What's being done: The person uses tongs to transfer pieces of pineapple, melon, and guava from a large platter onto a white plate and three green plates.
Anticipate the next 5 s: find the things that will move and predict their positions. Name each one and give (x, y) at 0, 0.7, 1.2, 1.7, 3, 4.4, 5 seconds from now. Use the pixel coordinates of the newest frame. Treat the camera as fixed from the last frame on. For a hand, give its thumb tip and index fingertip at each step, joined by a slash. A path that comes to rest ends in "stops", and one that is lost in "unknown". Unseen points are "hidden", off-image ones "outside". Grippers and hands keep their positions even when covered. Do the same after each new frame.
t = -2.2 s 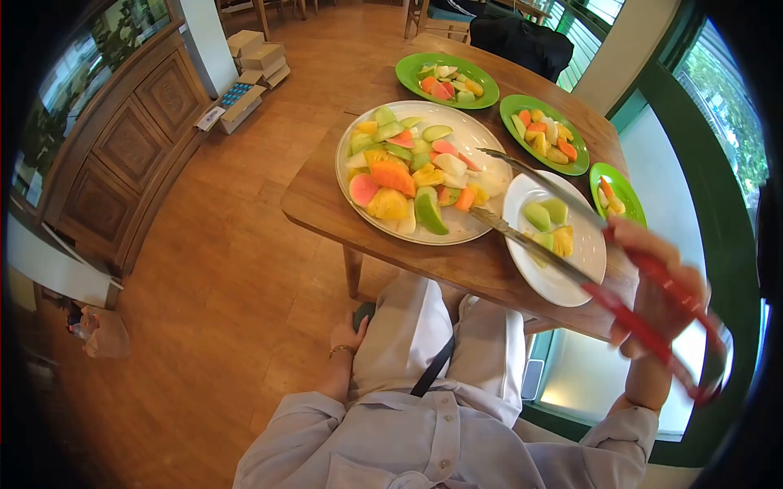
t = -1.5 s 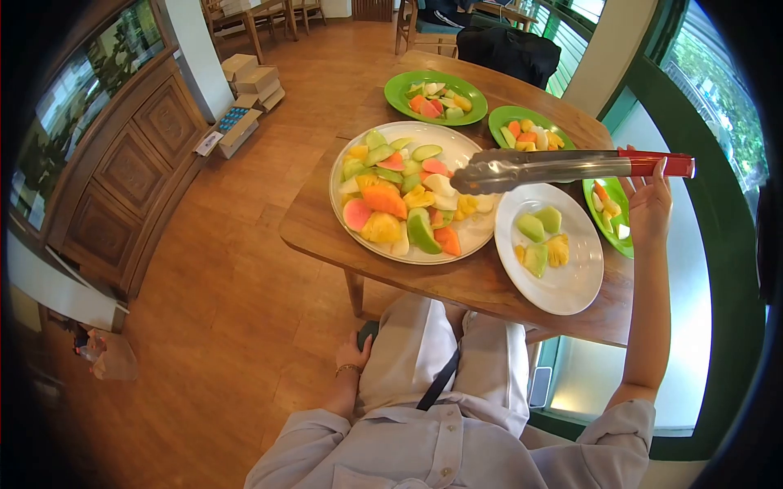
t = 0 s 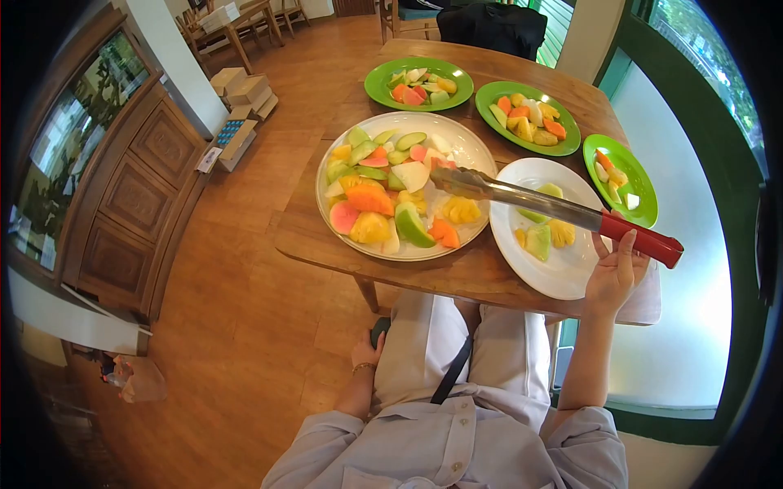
metal tongs with red handles: (563, 210) (644, 276) (647, 266) (602, 236) (584, 114) (515, 95) (542, 138)
pink guava piece with green rind: (443, 165) (584, 190) (578, 196) (571, 204) stops
yellow pineapple chunk: (460, 210) (460, 210) (460, 210) (460, 210) (460, 210) (447, 201) (439, 200)
rounded white fruit slice: (471, 183) (471, 183) (471, 183) (471, 183) (471, 183) (473, 203) (454, 216)
right hand: (632, 229)/(641, 214) (686, 322)/(691, 319) (697, 347)/(702, 324) (676, 277)/(694, 224) (668, 102)/(665, 92) (544, 3)/(550, 16) (601, 77)/(600, 95)

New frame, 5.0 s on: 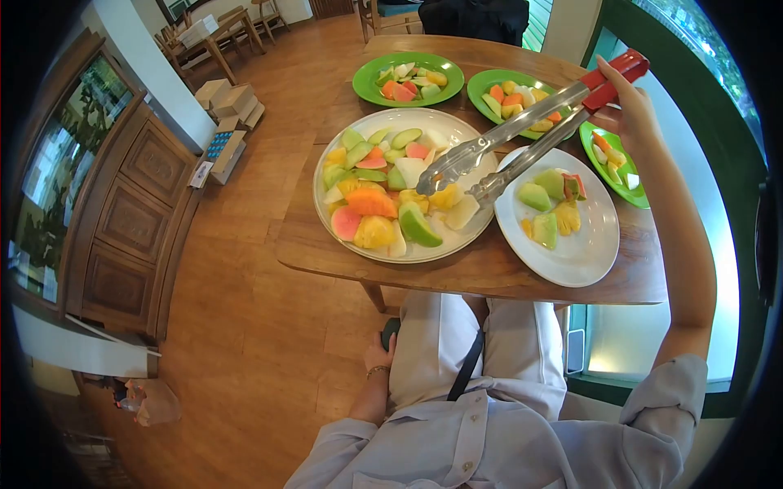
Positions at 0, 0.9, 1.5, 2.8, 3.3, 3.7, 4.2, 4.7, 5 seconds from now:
metal tongs with red handles: (541, 126) (564, 253) (577, 253) (566, 209) (552, 195) (543, 213) (536, 239) (521, 257) (527, 254)
yellow pineapple chunk: (445, 197) (445, 197) (462, 195) hidden (532, 198) stops
rounded white fruit slice: (461, 213) (461, 213) (468, 211) hidden (546, 216) stops
green melon chunk: (396, 178) (396, 178) (396, 178) (396, 178) (396, 178) (396, 178) (408, 179) (421, 180) (430, 180)
right hand: (597, 60)/(596, 78) (626, 283)/(632, 278) (639, 277)/(642, 271) (635, 228)/(644, 217) (622, 215)/(625, 206) (598, 234)/(615, 227) (577, 264)/(615, 255) (536, 286)/(589, 279) (550, 281)/(596, 280)

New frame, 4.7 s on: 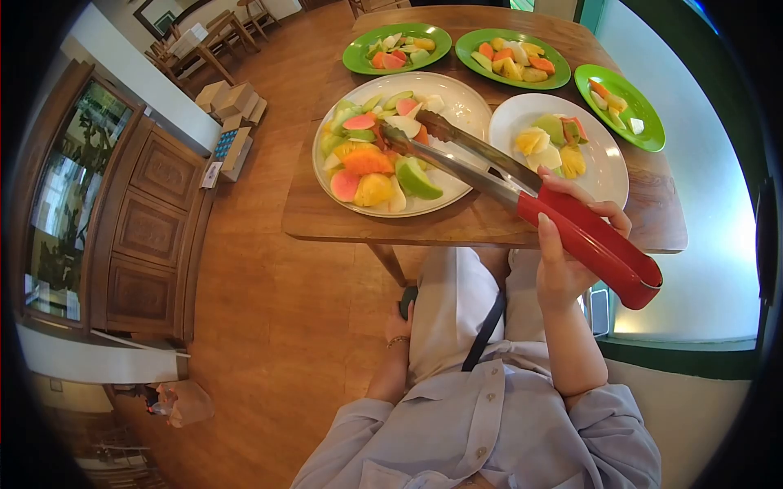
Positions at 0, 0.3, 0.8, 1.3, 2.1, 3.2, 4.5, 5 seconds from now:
metal tongs with red handles: (514, 186) (521, 183) (543, 178) (645, 155) (684, 151) (541, 98) (548, 105) (554, 101)
green melon chunk: (414, 132) (421, 131) (438, 127) (542, 78) (613, 110) stops
pale cream fruit wedge: (404, 126) (404, 126) (404, 126) (404, 126) (404, 126) (404, 126) (402, 92) (424, 90)
right hand: (535, 215)/(592, 204) (550, 209)/(600, 205) (586, 204)/(623, 200) (693, 204)/(708, 207) (704, 179)/(717, 200) (585, 106)/(603, 75) (595, 113)/(611, 91) (617, 107)/(624, 96)

